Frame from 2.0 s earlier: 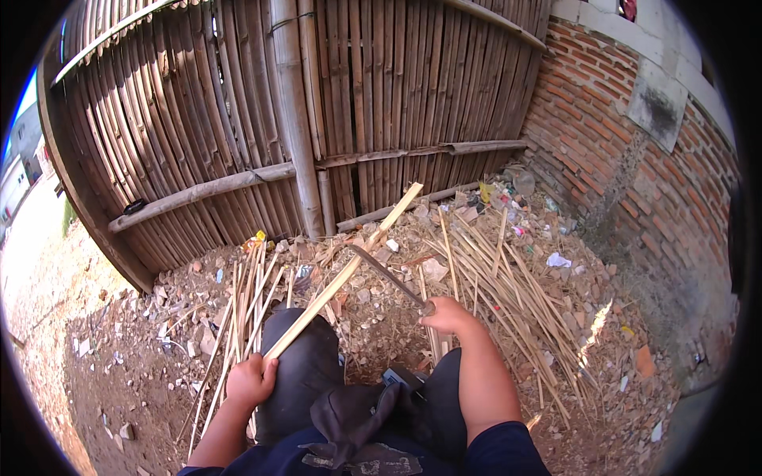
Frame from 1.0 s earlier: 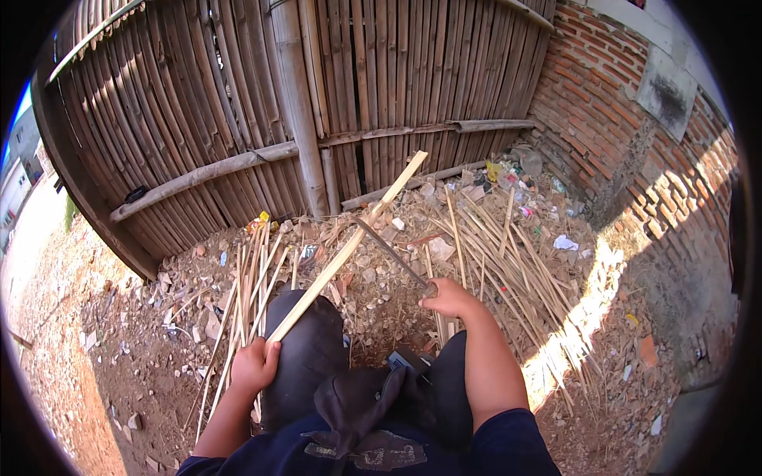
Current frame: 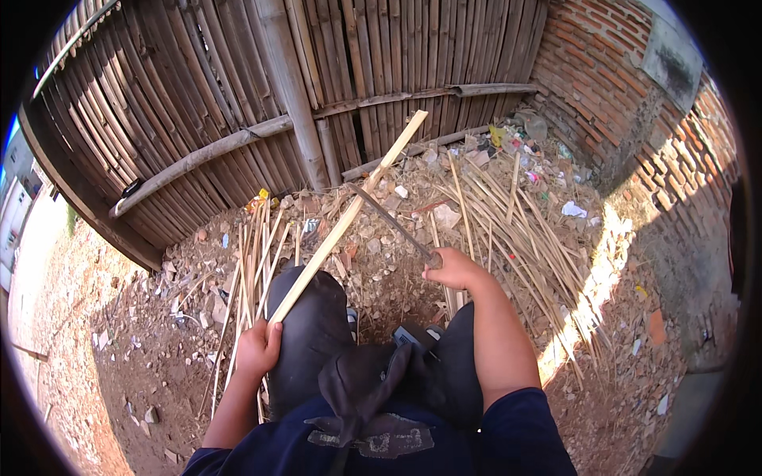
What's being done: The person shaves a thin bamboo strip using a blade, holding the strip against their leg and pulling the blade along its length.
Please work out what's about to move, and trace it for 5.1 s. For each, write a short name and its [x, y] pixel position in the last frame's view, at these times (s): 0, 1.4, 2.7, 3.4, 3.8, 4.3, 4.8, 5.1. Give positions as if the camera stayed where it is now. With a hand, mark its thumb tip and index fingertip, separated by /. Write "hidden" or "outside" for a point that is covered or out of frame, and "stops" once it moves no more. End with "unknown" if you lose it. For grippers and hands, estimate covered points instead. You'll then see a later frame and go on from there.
long pale bamboo strip: [346, 219] [347, 217] [348, 222] [356, 240] [355, 240] [357, 229] [357, 229] [357, 221]
dark metal machete: [396, 225] [396, 223] [405, 221] [383, 242] [375, 254] [381, 254] [388, 240] [380, 244]

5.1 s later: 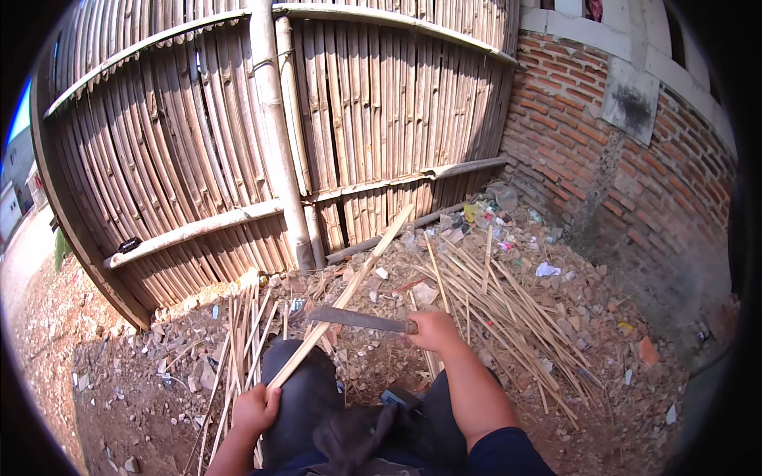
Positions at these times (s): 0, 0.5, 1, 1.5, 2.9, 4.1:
dark metal machete: [363, 320] [356, 320] [354, 321] [377, 297] [354, 320] [357, 322]
right hand: [401, 338]/[409, 324] [399, 342]/[401, 327] [397, 344]/[397, 328] [410, 332]/[412, 319] [393, 347]/[396, 333] [398, 349]/[398, 337]

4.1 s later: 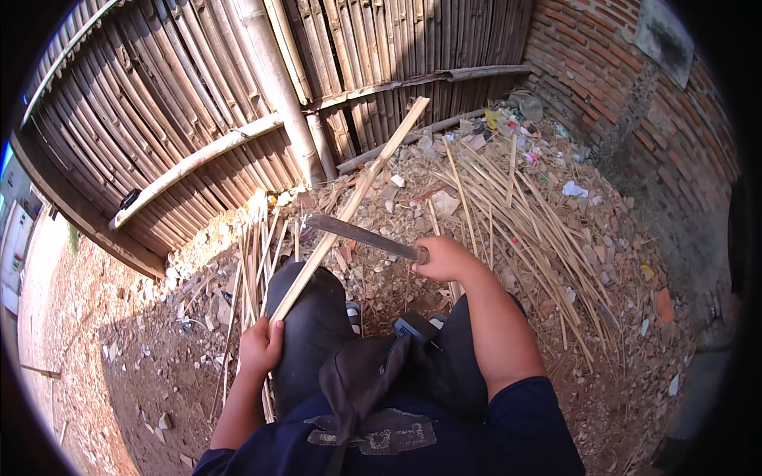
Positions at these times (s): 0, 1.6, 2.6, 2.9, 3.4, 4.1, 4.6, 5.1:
long pale bamboo strip: [346, 214] [340, 209] [345, 219] [357, 232] [358, 226] stops
dark metal machete: [369, 238] [404, 218] [463, 164] [432, 172] [397, 209] [372, 243] [381, 228] [397, 210]
right hand: [415, 269]/[416, 254] [433, 256]/[441, 240] [473, 218]/[486, 211] [458, 228]/[468, 218] [431, 250]/[433, 232] [418, 270]/[421, 251] [419, 265]/[423, 245] [427, 256]/[432, 239]

